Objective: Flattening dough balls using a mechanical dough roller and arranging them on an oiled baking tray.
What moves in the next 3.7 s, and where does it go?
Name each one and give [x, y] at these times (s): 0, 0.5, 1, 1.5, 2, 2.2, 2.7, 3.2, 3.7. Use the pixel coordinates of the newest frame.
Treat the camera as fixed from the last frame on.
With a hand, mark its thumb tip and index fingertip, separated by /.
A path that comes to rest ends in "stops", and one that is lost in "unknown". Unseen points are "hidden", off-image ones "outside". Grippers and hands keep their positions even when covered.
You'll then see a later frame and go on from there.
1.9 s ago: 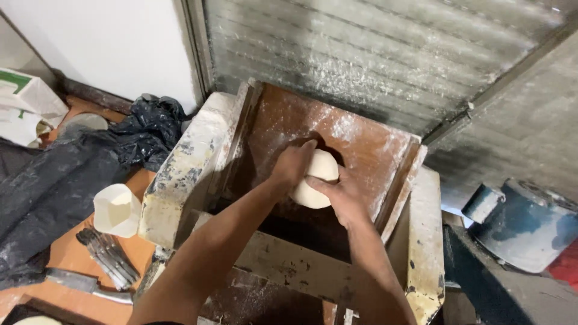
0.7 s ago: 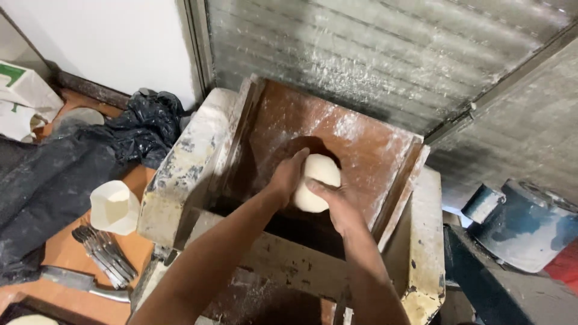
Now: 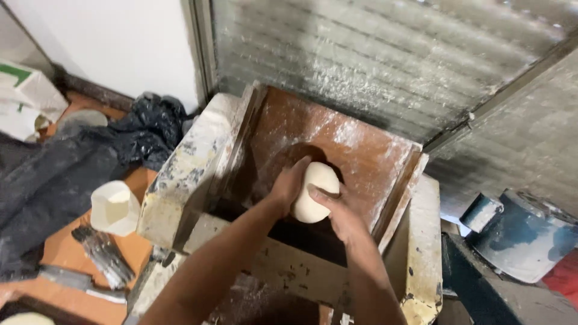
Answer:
pale round piece of dough: [316, 192] [320, 186] [309, 183] [288, 233] [264, 298] outside [310, 192] [289, 231] [248, 301]
left hand: [306, 156]/[317, 170] [302, 154]/[315, 168] [287, 199]/[285, 195] [232, 258]/[263, 246] [236, 277]/[257, 272] outside/[245, 315] [220, 287]/[232, 300] [227, 260]/[256, 253] [217, 287]/[239, 281]
right hand: [314, 191]/[319, 176] [321, 185]/[331, 171] [318, 182]/[329, 176] outside [285, 292]/[280, 283] outside/[282, 315] [314, 175]/[319, 164] outside/[267, 322] [274, 294]/[273, 278]

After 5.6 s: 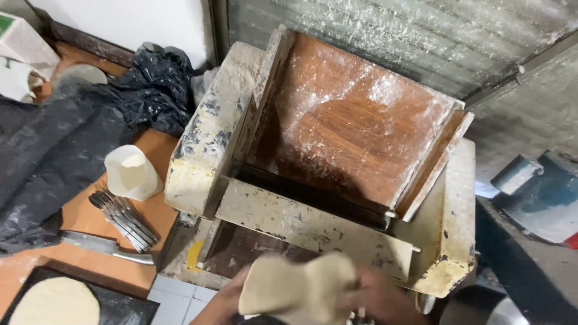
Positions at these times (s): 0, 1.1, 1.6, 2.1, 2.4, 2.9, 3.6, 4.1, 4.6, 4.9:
pale round piece of dough: [298, 287] [311, 195] [280, 276] outside outside outside outside outside outside outside
right hand: [330, 293]/[317, 265] [340, 291]/[332, 284] [320, 262]/[301, 254] outside outside outside outside outside outside outside

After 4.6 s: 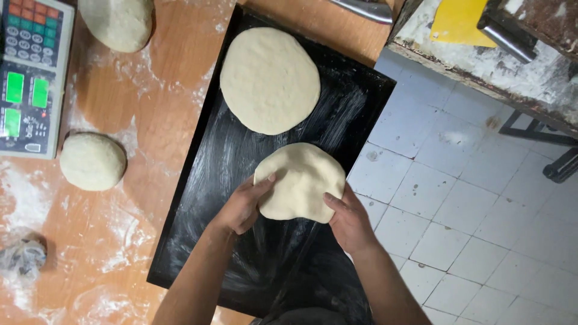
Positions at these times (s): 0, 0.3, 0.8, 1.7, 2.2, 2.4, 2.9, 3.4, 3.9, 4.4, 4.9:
pale round piece of dough: [300, 182] [306, 167] [302, 170] [302, 170] [300, 171] [297, 172] [300, 187] [300, 176] [294, 172] [303, 183] [299, 181]
left hand: [274, 174]/[283, 169] [280, 163]/[288, 159] [271, 163]/[280, 159] [274, 158]/[281, 147] [270, 180]/[264, 155] [268, 192]/[252, 166] [291, 218]/[276, 211] [299, 214]/[290, 216] [313, 200]/[292, 217] [326, 226]/[300, 246] [382, 220]/[365, 229]
right hand: [327, 194]/[325, 168] [325, 188]/[332, 166] [323, 189]/[330, 169] [312, 187]/[330, 170] [308, 201]/[339, 178] [317, 212]/[345, 181] [281, 181]/[258, 169] [285, 174]/[268, 166] [287, 166]/[260, 161] [327, 196]/[296, 212] [335, 203]/[307, 226]

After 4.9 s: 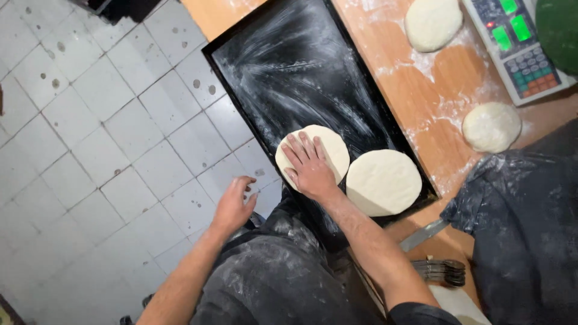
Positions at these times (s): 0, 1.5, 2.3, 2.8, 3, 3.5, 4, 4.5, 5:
pale round piece of dough: [312, 158] [323, 161] [335, 160] [309, 168] [309, 168] hidden hidden hidden hidden
pale round piece of dough: [491, 127] [491, 127] [502, 127] [406, 205] outside outside outside outside outside
left hand: [255, 198]/[254, 182] [319, 189]/[351, 177] [336, 169]/[356, 151] [397, 165]/[400, 169] outside/[387, 315] outside outside outside outside
right hand: [286, 174]/[283, 146] [341, 222]/[365, 219] [501, 128]/[521, 127] [407, 213]/[423, 204] outside outside outside outside outside

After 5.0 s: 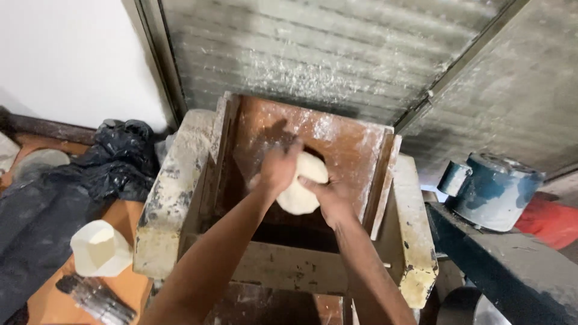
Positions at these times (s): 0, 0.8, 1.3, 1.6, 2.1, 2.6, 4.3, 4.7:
pale round piece of dough: [302, 183] [313, 189] [314, 183] [311, 186] [310, 185] [307, 192] [271, 300] [287, 311]
left hand: [297, 140]/[299, 157] [300, 153]/[304, 170] [304, 150]/[303, 172] [298, 149]/[308, 172] [298, 147]/[304, 168] [293, 155]/[301, 171] [236, 282]/[252, 278] unknown
right hand: [301, 181]/[309, 167] [311, 183]/[323, 168] [314, 180]/[317, 168] [310, 182]/[313, 170] [304, 190]/[309, 175] [309, 184]/[314, 170] [284, 285]/[284, 273] [315, 285]/[294, 291]

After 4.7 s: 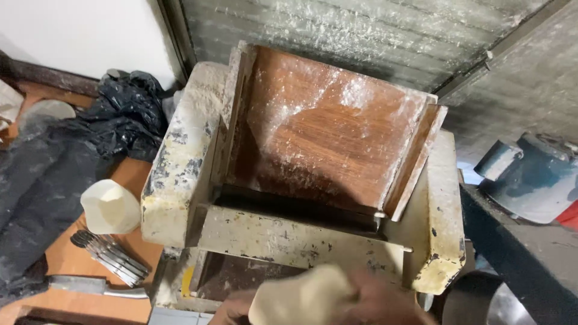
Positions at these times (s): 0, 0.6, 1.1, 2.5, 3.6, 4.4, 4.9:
pale round piece of dough: [303, 298] [308, 172] [305, 207] [305, 207] outside outside outside
right hand: [335, 274]/[310, 275] [325, 163]/[326, 150] [303, 272]/[295, 266] [331, 310]/[319, 299] outside outside outside

